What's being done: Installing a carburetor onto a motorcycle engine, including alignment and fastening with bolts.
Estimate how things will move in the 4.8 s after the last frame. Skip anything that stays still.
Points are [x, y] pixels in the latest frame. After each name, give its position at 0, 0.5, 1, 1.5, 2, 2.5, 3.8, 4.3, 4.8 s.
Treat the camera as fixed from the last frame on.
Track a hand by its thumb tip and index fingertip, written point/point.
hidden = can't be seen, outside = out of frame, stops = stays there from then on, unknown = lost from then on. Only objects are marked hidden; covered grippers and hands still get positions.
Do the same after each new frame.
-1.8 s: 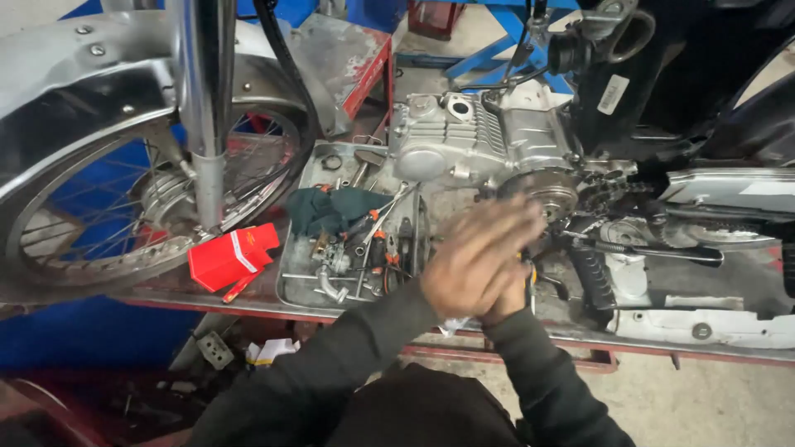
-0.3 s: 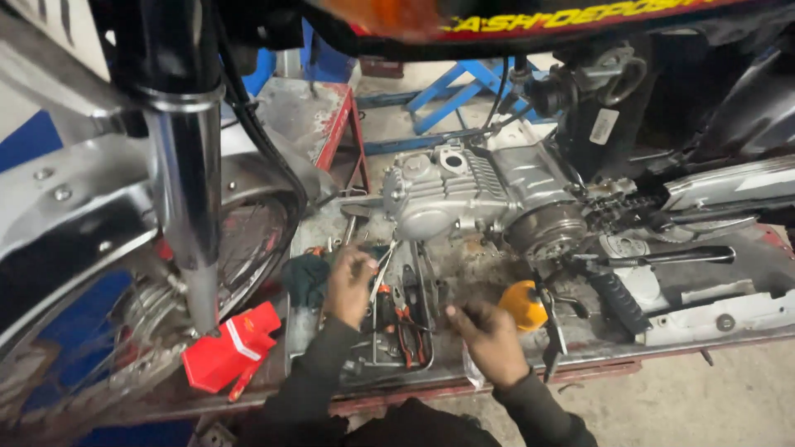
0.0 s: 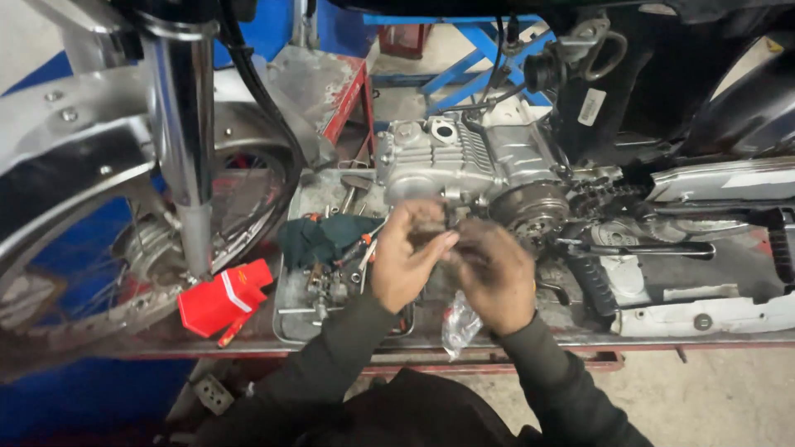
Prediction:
thin metal ring clamp: [435, 236] [530, 156] [534, 145] [535, 65] [534, 73] [535, 73] [534, 75] [537, 72] [542, 77]
left hand: [456, 236]/[442, 216] [509, 169]/[503, 141] [513, 154]/[509, 129] [543, 91]/[525, 44] [524, 99]/[535, 50] [537, 97]/[533, 49] [526, 99]/[542, 54] [536, 102]/[541, 45] [529, 100]/[540, 47]
right hand: [442, 251]/[454, 235] [531, 179]/[524, 166] [547, 154]/[534, 159] [581, 106]/[649, 65] [561, 84]/[637, 50] [563, 84]/[632, 55] [546, 82]/[616, 65] [550, 78]/[615, 70] [583, 98]/[611, 84]

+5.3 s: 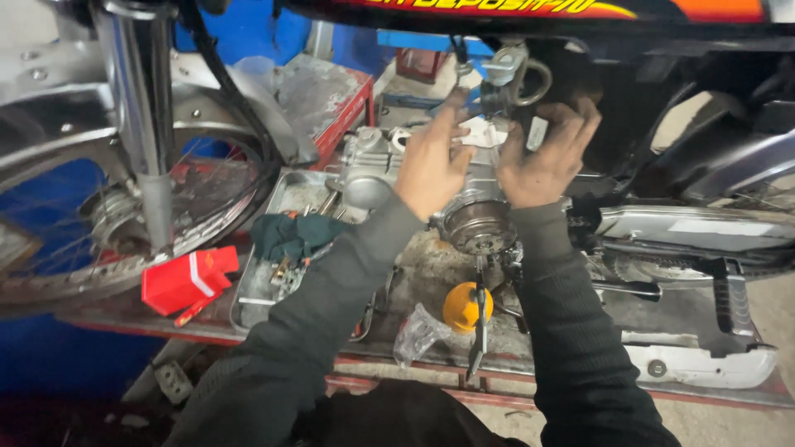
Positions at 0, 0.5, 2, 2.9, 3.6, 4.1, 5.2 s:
silver carburetor with curved intake pipe: hidden [289, 282] [293, 279] [433, 175] [450, 97] stops
left hand: [471, 145]/[461, 90] [343, 324]/[345, 324] [298, 299]/[285, 273] [426, 200]/[442, 139] [446, 127]/[469, 52] [457, 129]/[470, 52] [464, 131]/[465, 84]
right hand: [522, 121]/[546, 113] [523, 133]/[539, 128] [506, 208]/[514, 210] [584, 119]/[604, 114] [591, 87]/[607, 94] [589, 85]/[571, 73] [584, 91]/[595, 93]

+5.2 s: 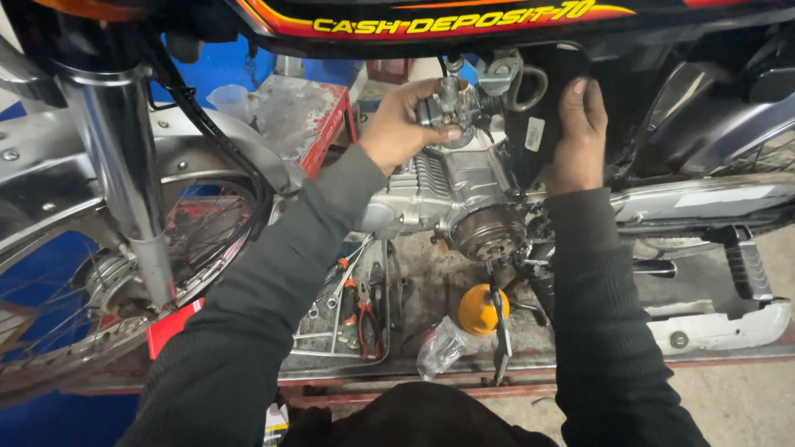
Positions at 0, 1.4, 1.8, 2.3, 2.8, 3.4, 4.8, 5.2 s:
left hand: [463, 137]/[456, 89] [387, 161]/[394, 138] [399, 166]/[398, 140] stops
right hand: [581, 82]/[587, 79] [570, 91]/[573, 79] [562, 110]/[581, 103] [539, 94]/[556, 75] [482, 97]/[478, 93] [477, 80]/[471, 72] [500, 101]/[464, 85] [502, 88]/[474, 87]

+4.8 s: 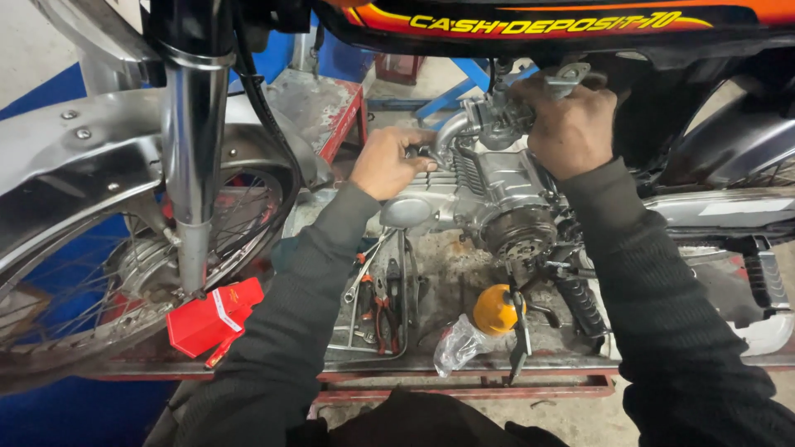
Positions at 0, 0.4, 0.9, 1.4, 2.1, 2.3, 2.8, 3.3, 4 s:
dark green rag: [284, 253] [284, 253] [284, 253] [284, 253] [332, 249] [334, 244] [324, 240] [320, 245] [315, 238]
left hand: [436, 162]/[444, 138] [436, 164]/[442, 139] [433, 159]/[442, 135] [457, 339]/[459, 306] [315, 251]/[312, 247] [310, 217]/[312, 207] [336, 233]/[314, 196] [313, 282]/[307, 253] [322, 265]/[329, 262]
right hand: [549, 106]/[515, 90] [553, 94]/[527, 91] [551, 160]/[535, 147] [462, 276]/[423, 282] [419, 286]/[401, 295] [405, 286]/[398, 292] [362, 317]/[390, 294] [362, 281]/[362, 269] [349, 290]/[343, 278]

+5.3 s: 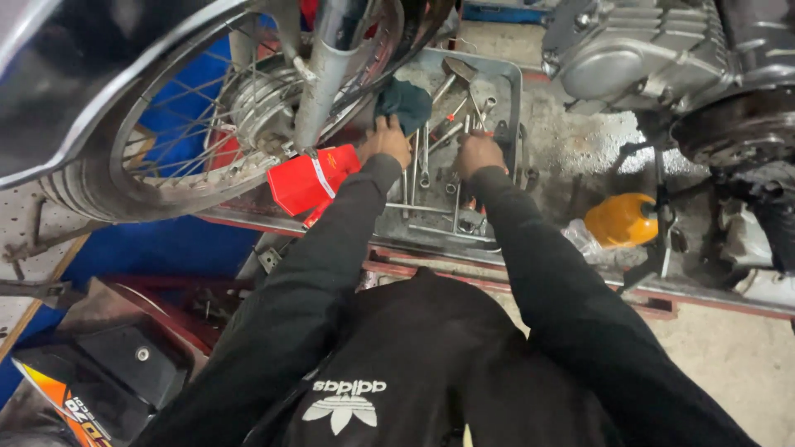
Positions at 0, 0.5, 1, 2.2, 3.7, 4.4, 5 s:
small steel bolt: hidden hidden [449, 159] [598, 149] outside outside outside
small steel bolt: hidden hidden [492, 144] [609, 151] outside outside outside
left hand: [407, 150]/[390, 115] [417, 157]/[415, 151] [451, 165]/[452, 158] [593, 147]/[609, 126] outside [672, 9]/outside outside
right hand: [465, 152]/[463, 147] [460, 137]/[459, 142] [492, 142]/[494, 132] [621, 156]/[638, 137] outside [750, 4]/outside outside

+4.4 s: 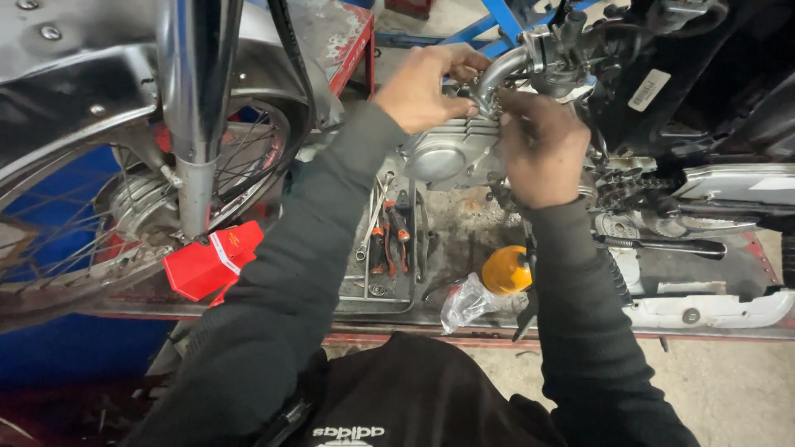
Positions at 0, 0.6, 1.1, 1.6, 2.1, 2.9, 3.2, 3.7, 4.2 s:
small steel bolt: [465, 87] [462, 91] [460, 90] [462, 87] [463, 85] [473, 71] [474, 72] hidden hidden
small steel bolt: [499, 99] [489, 104] [482, 98] [491, 92] [488, 85] [490, 106] [496, 112] hidden hidden
left hand: [478, 113]/[488, 69] [475, 105]/[495, 24] [480, 102]/[488, 48] [476, 103]/[486, 67] [472, 99]/[487, 60] [477, 80]/[493, 67] [478, 76]/[496, 78] [475, 82]/[484, 76] unknown
right hand: [514, 114]/[503, 94] [490, 101]/[500, 98] [482, 95]/[502, 91] [489, 95]/[495, 93] [489, 93]/[502, 94] [482, 107]/[497, 106] [548, 79]/[568, 84] [448, 186]/[460, 177] [314, 264]/[315, 262]

